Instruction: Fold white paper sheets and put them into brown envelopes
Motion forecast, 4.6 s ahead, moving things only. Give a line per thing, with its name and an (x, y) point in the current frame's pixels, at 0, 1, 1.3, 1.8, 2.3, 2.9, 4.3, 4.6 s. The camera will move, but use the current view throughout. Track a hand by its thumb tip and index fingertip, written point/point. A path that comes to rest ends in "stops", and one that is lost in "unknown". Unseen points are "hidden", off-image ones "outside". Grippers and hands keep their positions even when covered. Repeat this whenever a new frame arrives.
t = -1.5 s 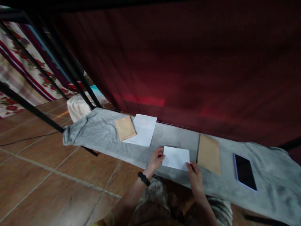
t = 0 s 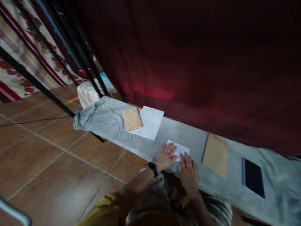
brown envelope: (132, 119) (127, 119) (125, 119) (156, 148) (166, 151) (170, 157) (179, 163) (175, 161)
right hand: (181, 166)/(180, 156) (181, 166)/(179, 156) (180, 166)/(178, 156) (177, 162)/(176, 155) (181, 162)/(176, 159) (188, 166)/(183, 163) (196, 169)/(189, 167) (187, 165)/(182, 164)

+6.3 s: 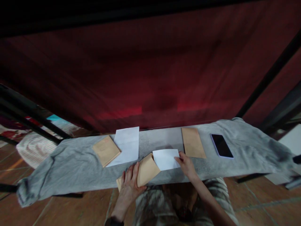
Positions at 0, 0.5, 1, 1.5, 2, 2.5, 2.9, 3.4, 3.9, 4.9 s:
folded white paper: (166, 159) (167, 162) (168, 159) (169, 162) (171, 159) (173, 157) hidden hidden hidden hidden
brown envelope: (140, 173) (143, 173) (151, 170) (153, 169) (154, 168) (156, 166) (162, 148) (160, 149) (157, 150) (157, 150)
left hand: (140, 184)/(137, 164) (144, 183)/(141, 162) (153, 182)/(149, 159) (153, 180)/(153, 159) (155, 179)/(154, 158) (156, 177)/(155, 158) (153, 166)/(151, 162) (160, 163)/(158, 158) (154, 160)/(153, 151) (166, 153)/(166, 145)
right hand: (175, 157)/(177, 159) (175, 159)/(175, 162) (168, 162)/(168, 167) (168, 167)/(165, 169) (171, 164)/(170, 159) (171, 162)/(169, 162) (172, 161)/(171, 156) (172, 162)/(171, 158) (169, 166)/(163, 160) (169, 166)/(164, 161)

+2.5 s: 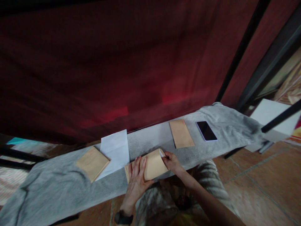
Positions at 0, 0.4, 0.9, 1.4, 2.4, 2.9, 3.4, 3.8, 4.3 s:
brown envelope: (148, 167) (151, 147) (150, 148) (148, 150) stops
left hand: (150, 177)/(145, 159) (145, 167)/(143, 163) (152, 162)/(149, 158) (146, 161)/(144, 152) (157, 151)/(157, 143) (159, 167)/(159, 156) (158, 169)/(159, 157) (158, 168)/(159, 157) (153, 160)/(155, 152)
right hand: (162, 158)/(161, 159) (163, 157)/(161, 153) (163, 158)/(162, 155) (162, 162)/(155, 158) (161, 163)/(156, 160) (161, 159)/(156, 155) (151, 144)/(149, 138) (154, 151)/(151, 144) (161, 167)/(155, 160)

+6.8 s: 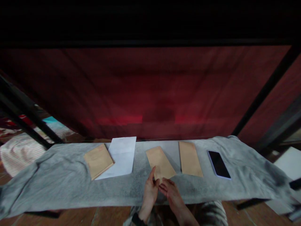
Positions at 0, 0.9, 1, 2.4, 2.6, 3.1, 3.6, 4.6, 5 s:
brown envelope: (160, 163) (155, 165) (155, 165) (154, 166) (154, 166) (154, 165) (156, 165) (155, 165) (156, 161)
left hand: (158, 181)/(155, 168) (162, 162)/(160, 154) (163, 156)/(161, 149) (165, 202)/(166, 186) (165, 202)/(167, 184) (164, 202)/(166, 185) (159, 201)/(162, 186) (163, 161)/(161, 154) (162, 169)/(160, 160)
right hand: (164, 179)/(160, 181) (161, 191)/(159, 178) (161, 191)/(160, 178) (156, 175)/(153, 167) (155, 164)/(154, 156) (159, 171)/(157, 162) (166, 196)/(163, 181) stops

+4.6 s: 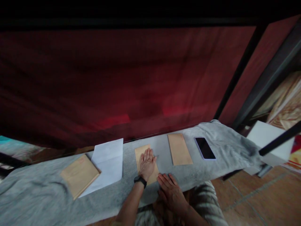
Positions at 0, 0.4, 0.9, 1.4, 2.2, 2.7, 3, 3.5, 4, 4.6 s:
brown envelope: (146, 164) (146, 161) (146, 162) (150, 156) (180, 148) stops
white paper sheet: (106, 164) (106, 164) (106, 164) (106, 164) (106, 164) (106, 164) (106, 164) (106, 165) (141, 167) (149, 164)
left hand: (155, 158)/(152, 151) (153, 166)/(151, 157) (148, 180)/(146, 172) (152, 172)/(150, 169) (176, 166)/(178, 157) (175, 172)/(176, 160) (139, 173)/(136, 164) (118, 183)/(122, 178) (158, 186)/(161, 179) (153, 184)/(149, 173)
right hand: (160, 191)/(157, 179) (159, 193)/(156, 180) (157, 183)/(158, 172) (164, 180)/(163, 169) (192, 159)/(189, 157) (190, 161)/(187, 157) unknown

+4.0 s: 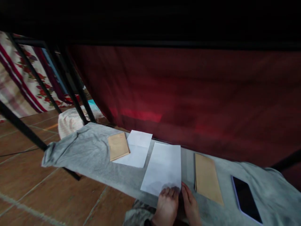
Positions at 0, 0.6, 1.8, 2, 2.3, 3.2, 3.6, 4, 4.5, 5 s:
white paper sheet: (163, 168) (171, 170) (172, 169) (172, 168) (172, 168) (171, 170) stops
left hand: (173, 197)/(178, 192) (168, 191)/(167, 177) (173, 182)/(173, 170) (167, 177)/(166, 166) (171, 172)/(170, 162) (171, 156)/(169, 149) (171, 156)/(169, 149) (171, 156)/(169, 149) (171, 156)/(170, 149) (167, 154)/(168, 148)
right hand: (183, 191)/(180, 185) (187, 188)/(187, 177) (179, 190)/(186, 179) (179, 194)/(188, 183) (180, 197)/(187, 184) (188, 191)/(188, 184) (188, 189)/(188, 189) (184, 188)/(182, 191) (177, 172)/(177, 164) (174, 156)/(175, 150)

